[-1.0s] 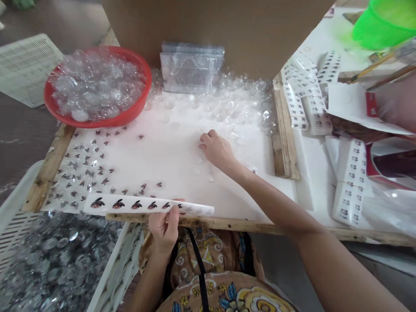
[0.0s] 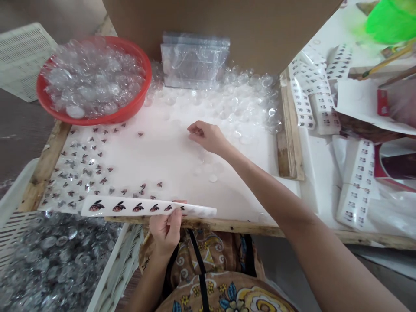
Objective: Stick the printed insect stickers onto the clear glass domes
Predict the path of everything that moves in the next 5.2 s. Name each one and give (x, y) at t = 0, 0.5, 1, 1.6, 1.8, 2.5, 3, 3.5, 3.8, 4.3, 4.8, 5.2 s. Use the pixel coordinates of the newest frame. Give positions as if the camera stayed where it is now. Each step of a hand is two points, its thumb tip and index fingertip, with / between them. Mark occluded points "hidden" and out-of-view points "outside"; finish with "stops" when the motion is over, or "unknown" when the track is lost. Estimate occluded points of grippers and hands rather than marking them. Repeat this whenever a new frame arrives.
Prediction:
right hand: (194, 135)/(190, 133) (200, 129)/(198, 131) (192, 129)/(188, 124) (174, 136)/(169, 124) (175, 151)/(169, 146) (218, 152)/(212, 146) (216, 142)/(211, 142) (225, 146)/(219, 147) (225, 142)/(218, 134) (219, 141)/(215, 135) (220, 142)/(213, 136) (216, 142)/(214, 143)

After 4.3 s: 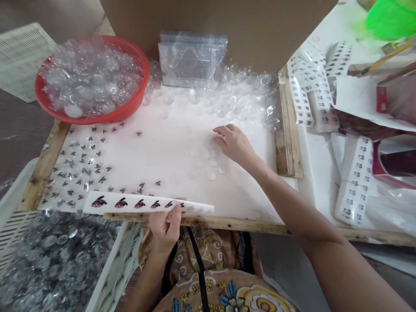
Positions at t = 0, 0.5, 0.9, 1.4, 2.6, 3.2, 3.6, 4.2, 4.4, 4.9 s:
right hand: (216, 139)/(212, 133) (217, 141)/(210, 135) (213, 140)/(211, 141) (224, 138)/(221, 129) (204, 130)/(199, 126) (191, 132)/(187, 127) (181, 122)/(176, 125) (190, 147)/(180, 148) (187, 141)/(180, 141) (213, 137)/(209, 135)

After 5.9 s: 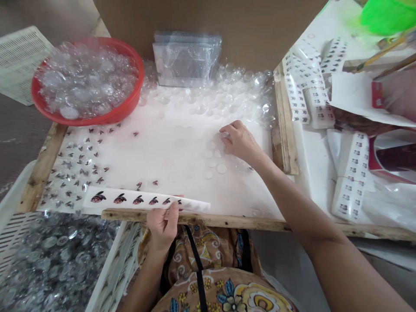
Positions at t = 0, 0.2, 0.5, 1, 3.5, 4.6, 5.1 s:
white strip of insect stickers: (147, 201) (148, 201) (148, 200) (149, 200) (145, 196) (145, 207) (151, 210)
red and black insect sticker: hidden hidden hidden hidden hidden (162, 200) (174, 180)
left hand: (175, 205)/(180, 199) (175, 204)/(181, 197) (175, 204)/(181, 197) (176, 204)/(181, 197) (166, 199)/(172, 189) (157, 203)/(164, 200) (158, 208)/(165, 210)
right hand: (226, 138)/(220, 133) (226, 147)/(222, 141) (230, 149)/(225, 151) (227, 154)/(225, 154) (183, 210)/(177, 203) (175, 197)/(169, 200) (179, 181)/(180, 185)

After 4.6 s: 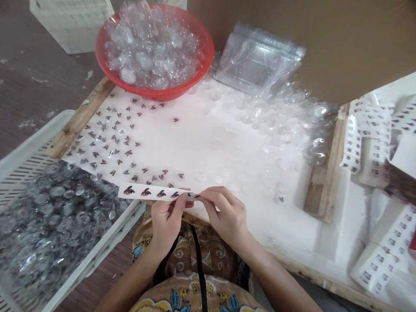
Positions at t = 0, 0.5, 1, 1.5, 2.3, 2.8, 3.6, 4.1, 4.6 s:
white strip of insect stickers: (172, 195) (176, 200) (176, 202) (178, 196) (178, 194) (180, 192) (189, 188) (187, 193) (191, 194)
red and black insect sticker: (196, 196) (219, 180) (199, 178) (201, 183) stops
red and black insect sticker: hidden hidden hidden hidden hidden hidden (189, 188) (205, 177) (217, 145)
left hand: (185, 196)/(189, 195) (186, 201)/(190, 205) (187, 204)/(192, 201) (186, 200)/(185, 185) (178, 195)/(188, 191) (179, 194)/(181, 181) (177, 189)/(182, 196) (178, 191)/(186, 193) (181, 192)/(187, 190)
right hand: (205, 197)/(200, 198) (219, 183)/(220, 188) (203, 176)/(204, 178) (203, 180)/(198, 178) (204, 159)/(206, 161) (204, 159)/(199, 156) (194, 187)/(191, 186) (208, 175)/(207, 179) (218, 145)/(220, 146)

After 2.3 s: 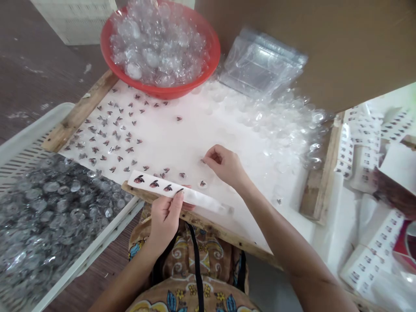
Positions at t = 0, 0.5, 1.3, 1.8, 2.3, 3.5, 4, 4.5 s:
white strip of insect stickers: (181, 192) (183, 191) (192, 187) (190, 191) (194, 193) (196, 193) stops
red and black insect sticker: hidden hidden (193, 187) (209, 176) (220, 145) (224, 150) stops
red and black insect sticker: hidden hidden hidden hidden hidden (228, 142) (235, 134) (235, 139)
left hand: (182, 194)/(191, 190) (182, 192)/(184, 179) (181, 188)/(185, 195) (182, 189)/(189, 192) (184, 190)/(190, 188) (175, 189)/(186, 188) unknown
right hand: (207, 158)/(209, 161) (207, 158)/(202, 156) (197, 186)/(195, 185) (213, 174)/(212, 178) (222, 145)/(223, 147) (231, 145)/(232, 147) (238, 137)/(239, 136) (239, 137)/(240, 134)

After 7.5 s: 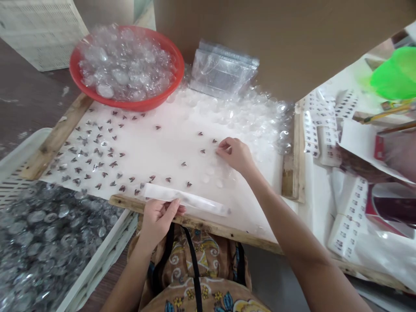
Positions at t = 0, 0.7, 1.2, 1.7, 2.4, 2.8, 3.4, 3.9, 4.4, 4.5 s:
white strip of insect stickers: (187, 199) (180, 208) (159, 182) (151, 200) (143, 213) (145, 213) (144, 209) stops
red and black insect sticker: hidden hidden hidden (208, 189) (212, 172) (211, 171) (207, 175) (207, 175) hidden hidden
red and black insect sticker: hidden hidden hidden hidden hidden hidden (188, 201) (204, 185) stops
left hand: (182, 201)/(184, 207) (176, 224)/(176, 214) (178, 211)/(178, 193) (182, 198)/(179, 191) (177, 209)/(175, 200) (178, 210)/(176, 202) (175, 206)/(174, 199) stops
right hand: (220, 152)/(220, 149) (209, 219)/(204, 219) (195, 212)/(193, 211) (204, 190)/(203, 187) (217, 170)/(219, 172) (214, 170)/(211, 172) (189, 203)/(187, 206) (207, 181)/(208, 183) (204, 183)/(199, 180) (206, 181)/(200, 178)

